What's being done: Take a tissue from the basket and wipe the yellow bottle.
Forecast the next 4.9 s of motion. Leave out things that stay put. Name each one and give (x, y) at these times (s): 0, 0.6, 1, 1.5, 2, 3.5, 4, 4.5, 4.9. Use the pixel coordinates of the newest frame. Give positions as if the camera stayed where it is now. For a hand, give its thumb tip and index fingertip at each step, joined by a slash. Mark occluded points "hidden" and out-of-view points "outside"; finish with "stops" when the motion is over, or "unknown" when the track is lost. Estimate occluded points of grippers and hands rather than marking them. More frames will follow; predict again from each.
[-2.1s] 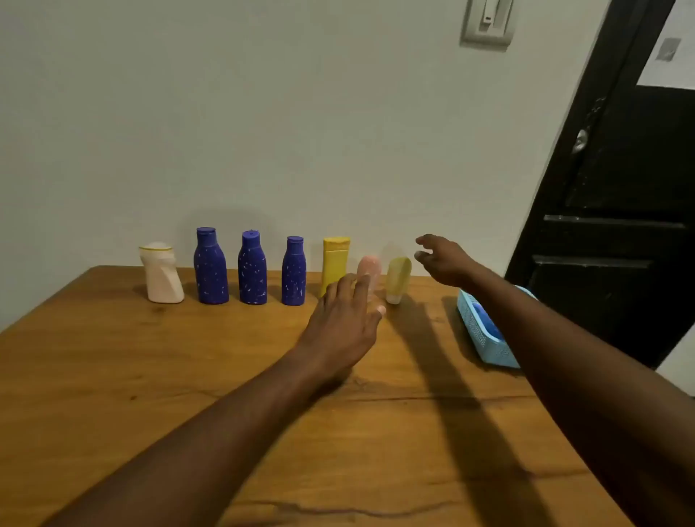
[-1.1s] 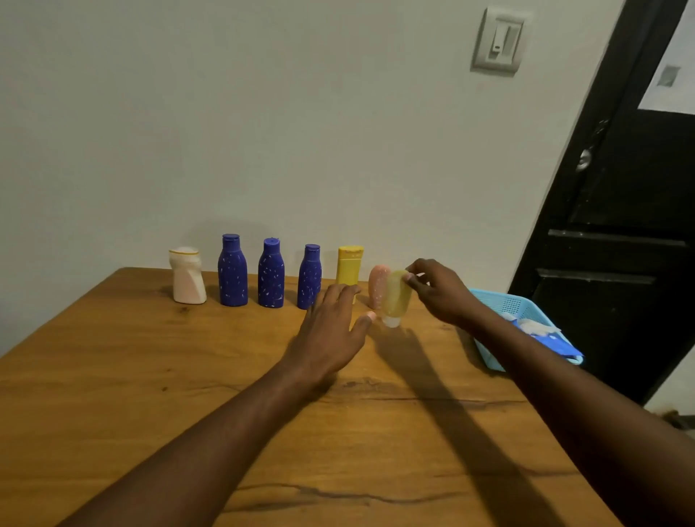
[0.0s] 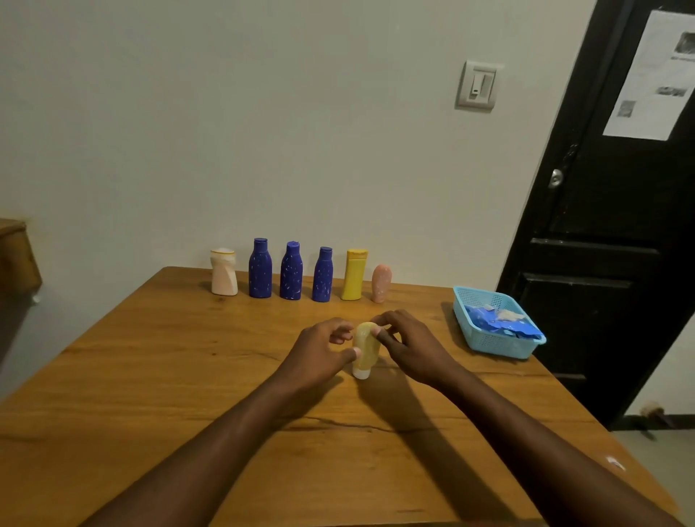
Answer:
small pale yellow squeeze bottle with white cap: (365, 349) (371, 341) (371, 341) (371, 341) (371, 341) (371, 341) (365, 346) (340, 314) (338, 313)
white tissue: (508, 315) (508, 315) (508, 315) (504, 321) (515, 310) (428, 387) (400, 343) (358, 292) (350, 318)
left hand: (359, 348)/(355, 321) (476, 296)/(466, 269) (502, 331)/(490, 305) (503, 341)/(496, 318) (498, 334)/(499, 322) (378, 365)/(373, 350) (379, 358)/(362, 327) (346, 323)/(334, 307) (341, 324)/(335, 307)
right hand: (374, 328)/(371, 322) (463, 299)/(459, 286) (524, 300)/(514, 292) (504, 322)/(501, 318) (525, 290)/(524, 298) (434, 367)/(433, 376) (400, 335)/(400, 326) (352, 299)/(350, 284) (346, 326)/(340, 314)

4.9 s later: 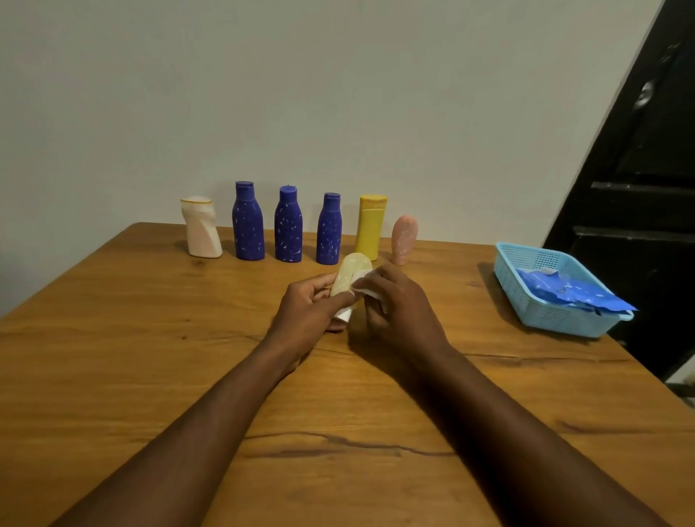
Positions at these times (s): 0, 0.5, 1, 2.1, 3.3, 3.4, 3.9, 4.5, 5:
small pale yellow squeeze bottle with white cap: (350, 280) (353, 281) (361, 288) (364, 284) (371, 292) (373, 291) (362, 272) (370, 285) (378, 291)
white tissue: (367, 288) (379, 285) (389, 281) (356, 308) (401, 280) (398, 278) (376, 290) (393, 280) (405, 279)
left hand: (354, 296)/(345, 273) (359, 298)/(350, 264) (361, 317)/(356, 276) (358, 321)/(365, 290) (371, 318)/(356, 286) (372, 319)/(359, 288) (356, 294)/(348, 280) (366, 301)/(359, 283) (371, 310)/(363, 285)
right hand: (361, 299)/(352, 283) (372, 293)/(361, 274) (389, 285)/(380, 269) (356, 315)/(337, 305) (396, 285)/(391, 257) (395, 283)/(392, 251) (372, 294)/(363, 279) (389, 287)/(384, 266) (403, 287)/(394, 266)

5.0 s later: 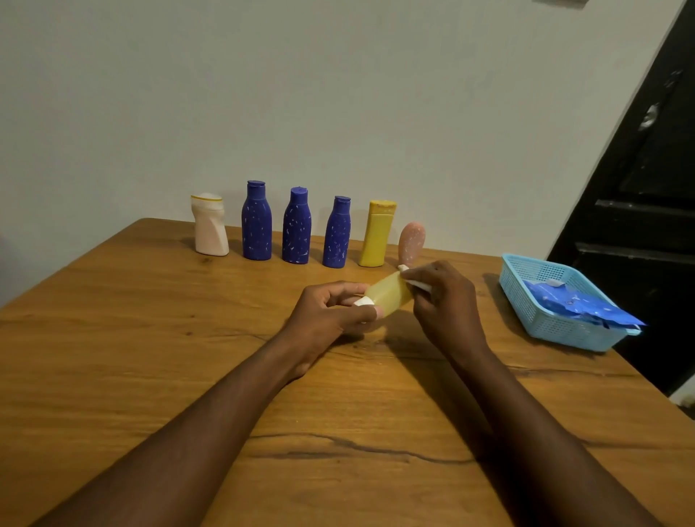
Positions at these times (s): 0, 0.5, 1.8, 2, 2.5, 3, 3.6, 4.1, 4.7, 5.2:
small pale yellow squeeze bottle with white cap: (387, 294) (370, 309) (365, 318) (368, 316) (367, 319) (382, 315) (386, 319) (379, 319) (381, 316) (351, 304)
white tissue: (416, 283) (389, 301) (377, 311) (389, 308) (379, 311) (409, 306) (405, 302) (385, 300) (405, 305) (367, 305)
left hand: (380, 313)/(371, 288) (369, 322)/(366, 292) (366, 335)/(365, 293) (367, 334)/(365, 292) (366, 333)/(366, 296) (366, 334)/(363, 296) (369, 337)/(368, 303) (369, 334)/(367, 303) (368, 335)/(355, 300) (365, 314)/(351, 286)
right hand: (412, 292)/(404, 271) (381, 308)/(369, 290) (373, 317)/(360, 302) (384, 313)/(371, 300) (374, 318)/(359, 301) (408, 311)/(396, 297) (406, 311)/(391, 295) (388, 313)/(373, 281) (408, 316)/(398, 303) (367, 319)/(356, 294)

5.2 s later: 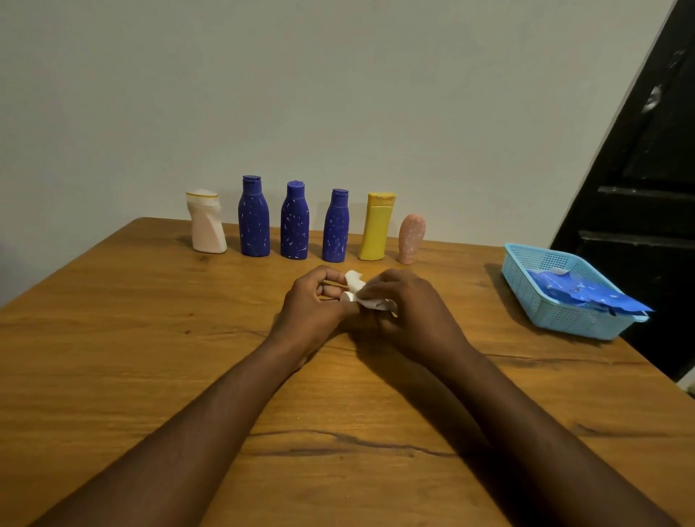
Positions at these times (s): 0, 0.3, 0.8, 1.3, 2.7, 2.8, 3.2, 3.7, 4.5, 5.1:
small pale yellow squeeze bottle with white cap: (352, 298) (372, 292) (374, 285) (376, 267) (362, 266) (358, 262) (364, 258) (369, 257) (363, 253) (358, 252)
white tissue: (368, 298) (388, 280) (414, 281) (379, 299) (382, 290) (378, 294) (389, 293) (384, 292) (385, 297) (384, 299)
left hand: (366, 308)/(351, 280) (363, 294)/(352, 280) (355, 283)/(347, 279) (360, 277)/(353, 281) (361, 280)/(363, 282) (355, 277)/(359, 279) (356, 279)/(364, 278) (356, 275)/(357, 264) (365, 277)/(369, 272) (360, 276)/(366, 272)
right hand: (368, 312)/(357, 288) (395, 296)/(382, 272) (411, 287)/(404, 271) (377, 294)/(371, 288) (378, 290)/(368, 275) (370, 294)/(362, 280) (381, 283)/(378, 285) (373, 287)/(374, 283) (383, 286)/(375, 285) (377, 289)/(373, 292)

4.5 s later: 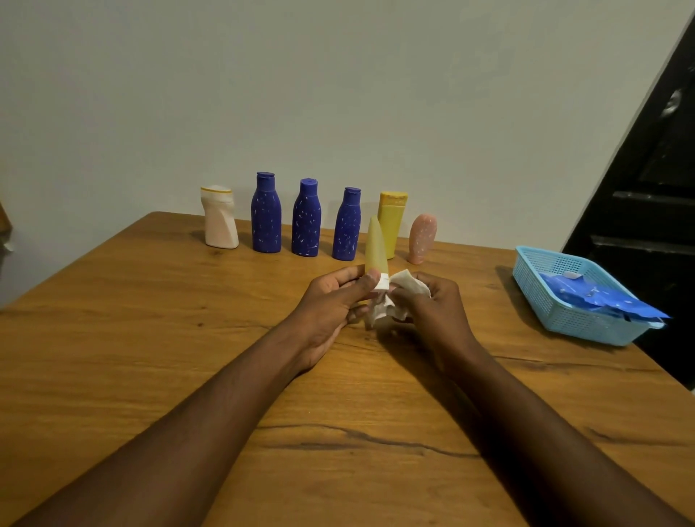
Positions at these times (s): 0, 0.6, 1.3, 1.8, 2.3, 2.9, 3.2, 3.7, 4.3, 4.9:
small pale yellow squeeze bottle with white cap: (376, 251) (371, 250) (382, 259) (368, 253) (366, 266) (349, 264) (345, 260) (384, 256) (410, 286) (396, 278)
white tissue: (396, 296) (396, 298) (401, 293) (389, 303) (408, 284) (401, 289) (388, 293) (412, 277) (452, 252) (411, 262)
left hand: (377, 275)/(381, 271) (372, 274)/(378, 270) (380, 284)/(385, 279) (367, 278)/(377, 277) (385, 290)/(384, 286) (375, 277)/(370, 278) (371, 274)/(367, 276) (390, 287)/(389, 277) (402, 326)/(406, 296) (397, 305)/(391, 287)
right hand: (395, 284)/(386, 283) (389, 288)/(385, 290) (398, 290)/(392, 279) (386, 289)/(386, 283) (400, 286)/(392, 277) (398, 289)/(388, 272) (383, 292)/(376, 279) (404, 277)/(398, 259) (443, 247)/(432, 239) (413, 267)/(408, 244)

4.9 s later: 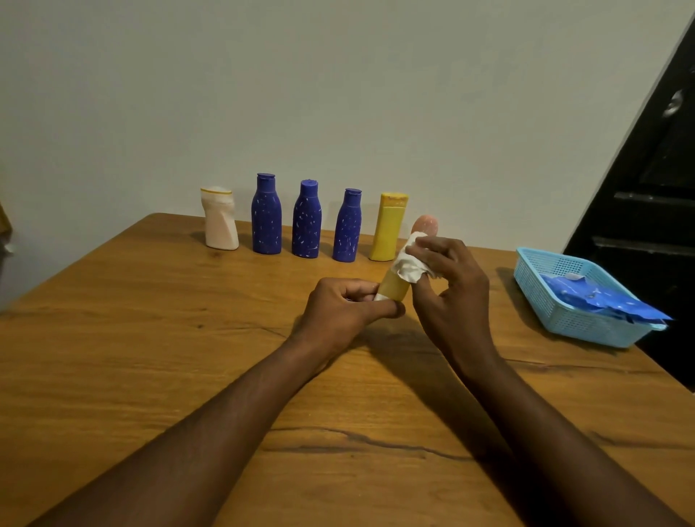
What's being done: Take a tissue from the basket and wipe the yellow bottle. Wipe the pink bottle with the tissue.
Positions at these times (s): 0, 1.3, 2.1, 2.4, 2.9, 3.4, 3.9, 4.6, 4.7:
small pale yellow squeeze bottle with white cap: (396, 279) (389, 276) (391, 277) (391, 276) (402, 274) (464, 269) (484, 294) stops
white tissue: (412, 263) (397, 287) (384, 299) (426, 270) (446, 293) (507, 281) (531, 296) (551, 274) (540, 263)
left hand: (398, 306)/(392, 289) (390, 304)/(375, 279) (386, 314)/(378, 289) (390, 308)/(370, 281) (411, 305)/(382, 279) (475, 301)/(449, 275) (491, 322)/(475, 302) (475, 312)/(461, 270) (463, 276)/(457, 252)
right hand: (414, 268)/(409, 245) (391, 286)/(392, 275) (384, 296)/(381, 284) (417, 276)/(419, 279) (426, 264)/(430, 265) (485, 254)/(486, 259) (522, 270)/(510, 267) (550, 246)/(538, 243) (542, 236)/(530, 237)

